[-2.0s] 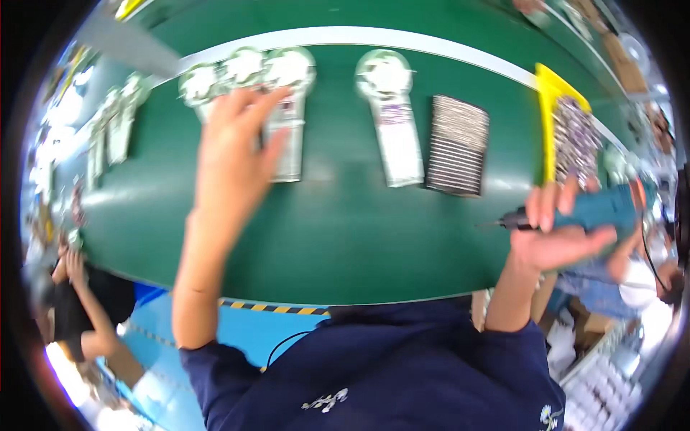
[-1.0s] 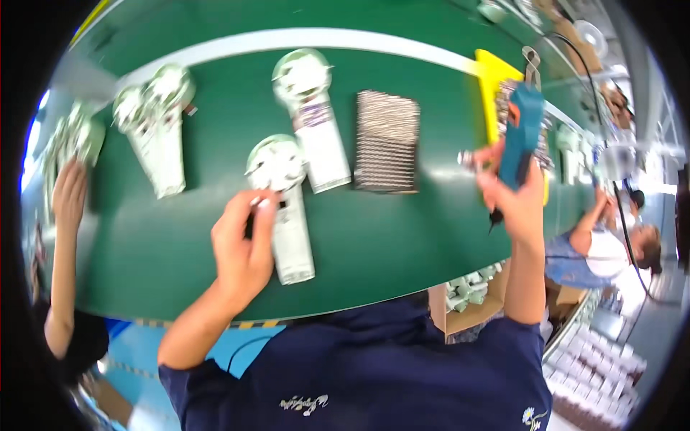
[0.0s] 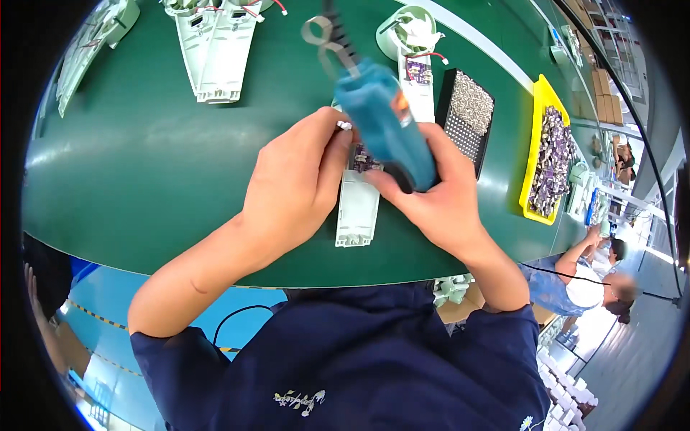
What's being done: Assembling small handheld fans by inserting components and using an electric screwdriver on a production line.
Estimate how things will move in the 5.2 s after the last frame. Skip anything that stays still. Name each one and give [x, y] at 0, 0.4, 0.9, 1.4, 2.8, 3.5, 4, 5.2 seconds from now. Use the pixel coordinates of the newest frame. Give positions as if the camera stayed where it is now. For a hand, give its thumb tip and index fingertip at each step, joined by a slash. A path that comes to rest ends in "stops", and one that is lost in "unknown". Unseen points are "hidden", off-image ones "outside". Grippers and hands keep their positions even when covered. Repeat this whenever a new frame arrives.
teal electric screwdriver: [386, 127] [371, 129] [544, 146] [580, 210] [537, 246] [589, 177] [564, 167] [575, 197]
pale green handheld fan housing: [361, 167] [363, 169] [363, 157] [358, 156] [365, 159] [360, 131] [363, 67] [363, 67]
pale green handheld fan housing: [230, 34] [230, 34] [230, 34] [230, 34] [230, 34] [230, 34] [232, 26] [304, 141]
small purple circuit board: [365, 158] [356, 167] [369, 163] [360, 164] [370, 163] [367, 132] [364, 65] [364, 65]
left hand: [344, 140]/[343, 134] [340, 145]/[348, 129] [343, 169]/[352, 158] [330, 175]/[340, 162] [345, 171]/[351, 160] [349, 132]/[353, 122] [234, 20]/outside [284, 114]/[296, 101]
right hand: [370, 178]/[392, 134] [364, 176]/[387, 136] [498, 192]/[486, 131] [590, 275]/[594, 172] [539, 353]/[568, 205] [619, 229]/[611, 142] [564, 170]/[553, 145] [548, 192]/[559, 181]

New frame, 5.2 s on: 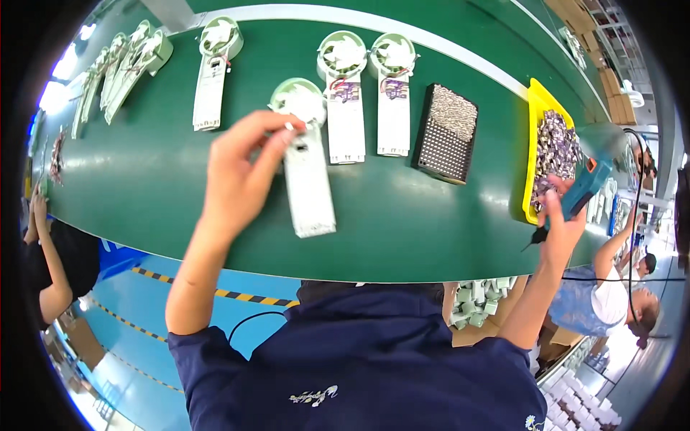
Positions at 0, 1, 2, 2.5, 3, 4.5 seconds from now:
teal electric screwdriver: [577, 194] [346, 164] [340, 156] [360, 152] [355, 142] [551, 192]
pale green handheld fan housing: [304, 154] [321, 190] [327, 196] [341, 194] [336, 187] [309, 186]
small purple circuit board: hidden [331, 194] [327, 190] hidden hidden [316, 187]
left hand: [287, 133]/[297, 123] [302, 184]/[304, 167] [304, 180]/[304, 170] [344, 195]/[338, 171] [332, 188]/[332, 176] [302, 202]/[298, 189]
right hand: [548, 192]/[560, 180] [342, 206]/[353, 151] [351, 188]/[351, 143] [365, 181]/[371, 144] [359, 176]/[367, 144] [564, 267]/[561, 143]

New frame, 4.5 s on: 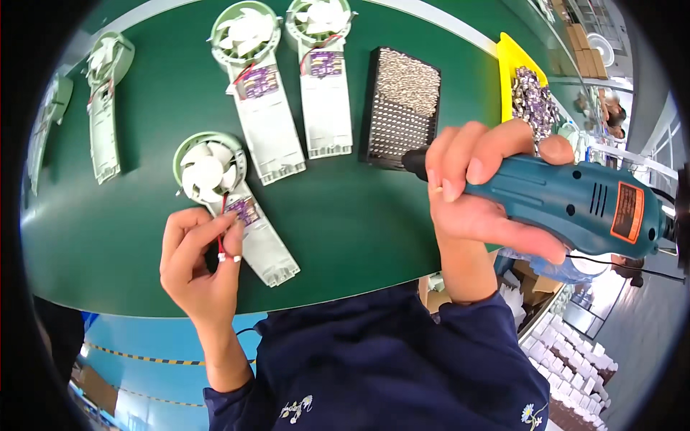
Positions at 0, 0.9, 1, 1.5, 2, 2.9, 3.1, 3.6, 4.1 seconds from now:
teal electric screwdriver: [550, 199] [377, 375] [353, 385] [441, 104] [532, 199] [519, 84] [527, 86] [356, 193] [259, 203]
pale green handheld fan housing: [237, 210] [238, 214] [238, 215] [236, 199] [198, 95] stops
pale green handheld fan housing: [103, 106] [103, 106] [103, 106] [103, 106] [103, 107] [172, 184] [228, 232] [247, 230] [248, 243]
small purple circuit board: [244, 212] [253, 209] [253, 210] [250, 193] [195, 86] stops
small purple circuit board: hidden hidden hidden hidden hidden hidden hidden [304, 233] [251, 237]
left hand: [236, 227]/[226, 215] [253, 219]/[243, 206] [254, 219]/[244, 207] [243, 191]/[238, 182] [115, 120]/[99, 80] [156, 183]/[161, 173] [204, 232]/[207, 229] [227, 225]/[227, 216] [232, 227]/[223, 220]
right hand: [558, 283]/[573, 142] outside/[458, 375] [404, 419]/[348, 354] [544, 195]/[423, 14] [558, 211]/[539, 163] [506, 107]/[518, 91] [509, 107]/[521, 92] [331, 244]/[335, 185] [278, 238]/[249, 191]

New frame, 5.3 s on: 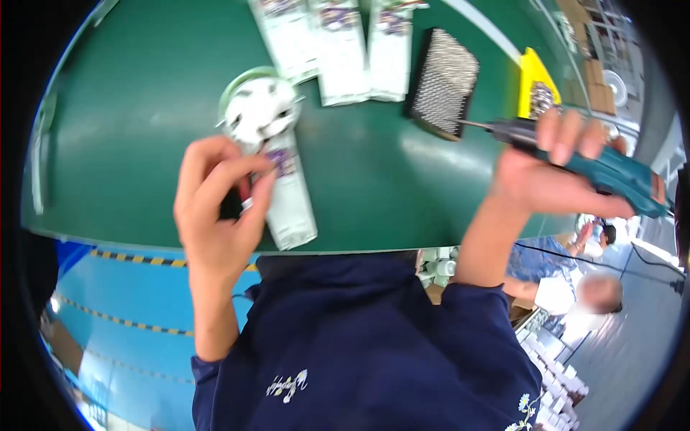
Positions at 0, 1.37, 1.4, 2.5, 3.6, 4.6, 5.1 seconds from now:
teal electric screwdriver: [588, 164] [572, 156] [577, 158] [419, 319] [498, 150] stops
pale green handheld fan housing: [275, 159] [261, 168] [262, 168] [283, 158] [320, 181] [337, 188] [346, 189]
small purple circuit board: [280, 163] [266, 170] [267, 170] [287, 163] [328, 182] [342, 189] [347, 191]
left hand: [260, 179]/[257, 169] [252, 185]/[246, 175] [253, 184]/[248, 175] [279, 177]/[272, 165] [314, 195]/[311, 184] [332, 203]/[322, 173] [327, 209]/[319, 176]
right hand: [624, 224]/[628, 133] [585, 230]/[587, 100] [591, 240]/[599, 110] [361, 356]/[403, 256] [341, 221]/[323, 198] [337, 233]/[332, 211] [343, 207]/[330, 197]

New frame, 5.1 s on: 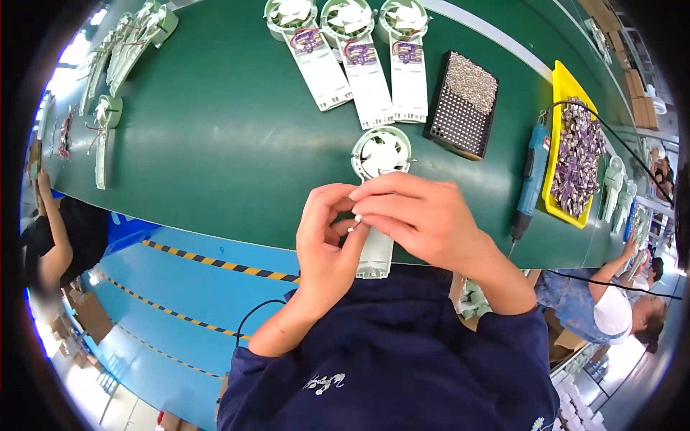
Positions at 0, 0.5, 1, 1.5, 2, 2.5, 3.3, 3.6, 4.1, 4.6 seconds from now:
left hand: [362, 220]/[355, 189] [376, 220]/[372, 193] [369, 205]/[369, 191] [379, 210]/[376, 196] [392, 222]/[376, 199] [375, 207]/[372, 200] [378, 191]/[369, 188] [379, 195]/[369, 190] [374, 203]/[360, 190] [372, 212]/[359, 183]
right hand: [372, 218]/[359, 207] [400, 195]/[388, 183] [400, 205]/[397, 196] [401, 207]/[395, 196] [415, 208]/[409, 197] [412, 207]/[407, 200] [417, 204]/[407, 193] [413, 201]/[397, 187] [379, 194]/[367, 186] [415, 190]/[406, 183]

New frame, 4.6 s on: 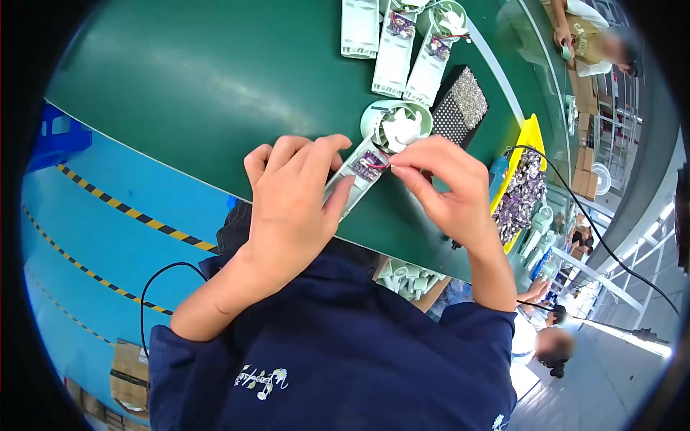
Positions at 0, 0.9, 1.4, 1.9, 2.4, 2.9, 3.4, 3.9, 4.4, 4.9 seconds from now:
pale green handheld fan housing: [372, 159] [377, 161] [382, 157] [370, 94] outside outside stops
pale green handheld fan housing: [437, 52] [437, 52] [437, 52] [437, 52] [427, 58] [380, 119] [370, 153] [373, 151] stops
small purple circuit board: [370, 166] [372, 167] [378, 163] [394, 92] outside outside hidden hidden hidden hidden
left hand: [342, 180]/[348, 143] [350, 177]/[355, 155] [356, 177]/[358, 159] [312, 89]/[317, 64] outside [357, 160]/[349, 110] [343, 174]/[346, 136] [350, 166]/[356, 144] [354, 169]/[362, 141] [359, 168]/[361, 145]
right hand: [399, 171]/[396, 160] [397, 177]/[400, 169] [398, 174]/[398, 163] [448, 55]/[449, 37] [434, 39]/[424, 33] [381, 106]/[376, 95] [398, 157]/[399, 146] [400, 169]/[402, 161] [401, 171]/[406, 162] [406, 170]/[411, 163]

